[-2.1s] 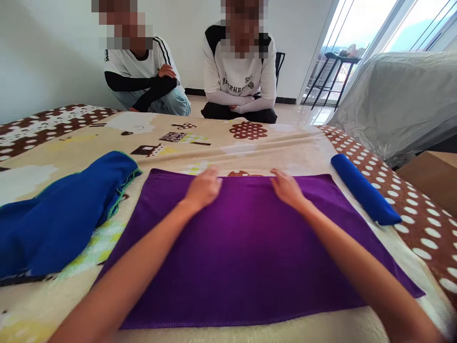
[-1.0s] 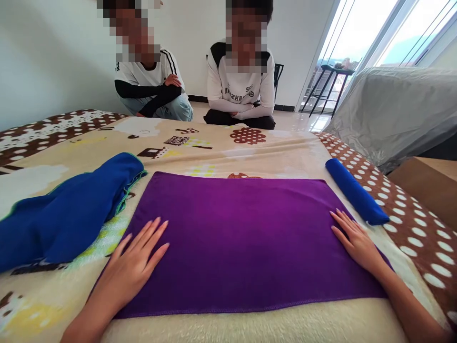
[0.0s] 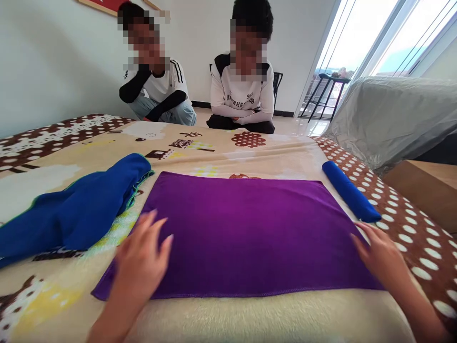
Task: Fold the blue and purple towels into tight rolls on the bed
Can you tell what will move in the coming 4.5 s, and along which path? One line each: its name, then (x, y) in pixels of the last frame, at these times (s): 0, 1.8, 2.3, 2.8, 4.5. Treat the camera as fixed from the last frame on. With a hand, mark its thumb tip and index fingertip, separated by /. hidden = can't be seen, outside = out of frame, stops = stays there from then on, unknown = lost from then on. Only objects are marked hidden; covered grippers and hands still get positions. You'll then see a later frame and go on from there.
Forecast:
purple towel: (243, 234) (243, 236) (320, 192) (258, 187) (251, 168)
left hand: (187, 229)/(187, 202) (248, 174)/(244, 169) (186, 96)/(183, 92) (131, 70)/(119, 61) unknown
right hand: (336, 228)/(333, 210) (251, 289)/(242, 278) unknown

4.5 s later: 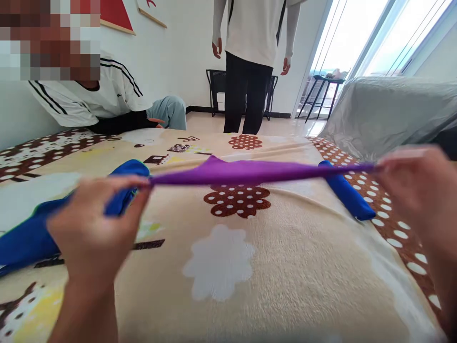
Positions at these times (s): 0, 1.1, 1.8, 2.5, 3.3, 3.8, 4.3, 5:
purple towel: (243, 171) (250, 238) (250, 242) (251, 240) (250, 243) (249, 237) (248, 229) (249, 232)
right hand: (369, 173)/(374, 167) (271, 275)/(268, 248) (263, 194)/(264, 185) (293, 279)/(282, 254) (344, 307)/(330, 295) (324, 274)/(321, 262) (309, 273)/(308, 262) (313, 282)/(303, 257)

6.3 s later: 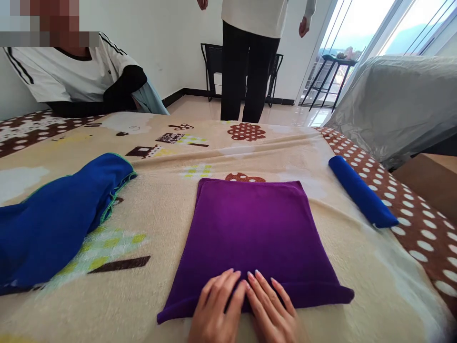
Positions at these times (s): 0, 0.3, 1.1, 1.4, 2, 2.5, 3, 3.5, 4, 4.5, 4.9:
purple towel: (253, 244) (254, 244) (251, 245) (252, 246) (251, 244) (252, 245) (253, 259) (252, 249) stops
left hand: (230, 299)/(242, 284) (218, 309)/(231, 295) (185, 296)/(186, 286) (172, 300)/(183, 288) (197, 321)/(215, 295) (146, 321)/(172, 301) (139, 335)/(152, 328) (233, 318)/(251, 302) (225, 316)/(245, 285) (175, 317)/(191, 286) (243, 310)/(254, 279)
right hand: (265, 312)/(247, 291) (282, 309)/(270, 288) (312, 291)/(306, 272) (343, 295)/(337, 275) (321, 311)/(304, 286) (350, 305)/(338, 287) (366, 320)/(350, 298) (270, 321)/(251, 298) (271, 311)/(261, 284) (338, 306)/(331, 281) (272, 308)/(263, 274)

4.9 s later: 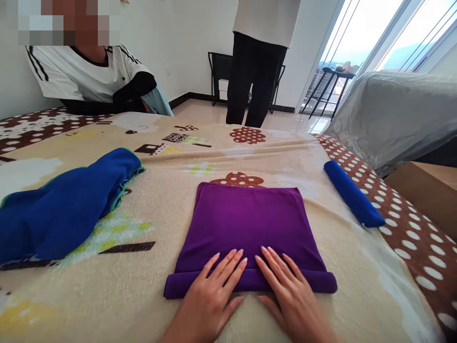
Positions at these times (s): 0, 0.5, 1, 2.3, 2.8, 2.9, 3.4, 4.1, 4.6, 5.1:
purple towel: (250, 238) (250, 240) (249, 233) (249, 234) (246, 243) (245, 238) (246, 241) (247, 241) (245, 226) (245, 224)
left hand: (239, 291)/(250, 263) (170, 299)/(191, 276) (169, 271)/(173, 255) (180, 277)/(197, 263) (226, 270)/(236, 250) (250, 282)/(261, 259) (213, 279)/(228, 248) (174, 271)/(191, 252) (211, 235)/(222, 216) (192, 240)/(206, 220)
right hand: (265, 291)/(258, 259) (329, 302)/(321, 277) (323, 263)/(317, 249) (318, 270)/(304, 254) (276, 273)/(261, 250) (256, 283)/(242, 257) (290, 274)/(280, 246) (317, 258)/(308, 238) (278, 234)/(269, 215) (300, 238)/(290, 219)

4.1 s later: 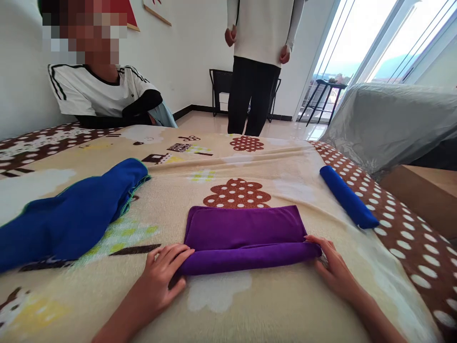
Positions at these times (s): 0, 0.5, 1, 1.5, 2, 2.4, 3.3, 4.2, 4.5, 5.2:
purple towel: (247, 242) (245, 227) (245, 226) (245, 229) (241, 225) (242, 223) (304, 233) (327, 203) (340, 172) (364, 115)
left hand: (179, 270)/(195, 252) (213, 235)/(223, 218) (195, 242)/(208, 222) (203, 232)/(213, 223) (209, 239)/(210, 218) (199, 227)/(207, 219) (270, 314)/(271, 301) (287, 307)/(289, 279) (299, 330)/(300, 280) (286, 294)/(295, 284)
right hand: (314, 258)/(305, 239) (275, 235)/(266, 216) (297, 239)/(287, 221) (285, 224)/(276, 220) (278, 235)/(276, 213) (284, 229)/(277, 217) unknown

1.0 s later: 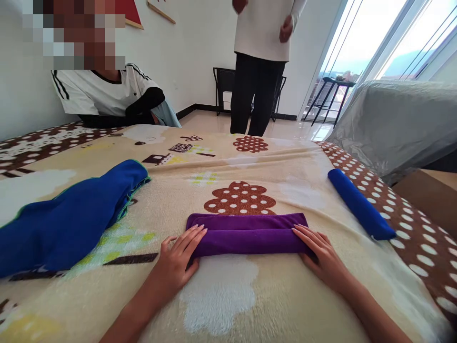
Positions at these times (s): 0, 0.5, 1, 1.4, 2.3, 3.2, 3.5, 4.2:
purple towel: (248, 236) (248, 240) (243, 235) (245, 232) (324, 266) (342, 217) (357, 181) (383, 116)
left hand: (194, 253)/(208, 232) (203, 243)/(214, 232) (209, 250)/(211, 226) (199, 236)/(207, 227) outside/(277, 329) (296, 338)/(298, 303) outside/(309, 302) (294, 316)/(304, 305)
right hand: (305, 251)/(294, 231) (292, 235)/(282, 229) (284, 247)/(281, 222) (290, 239)/(282, 226) unknown

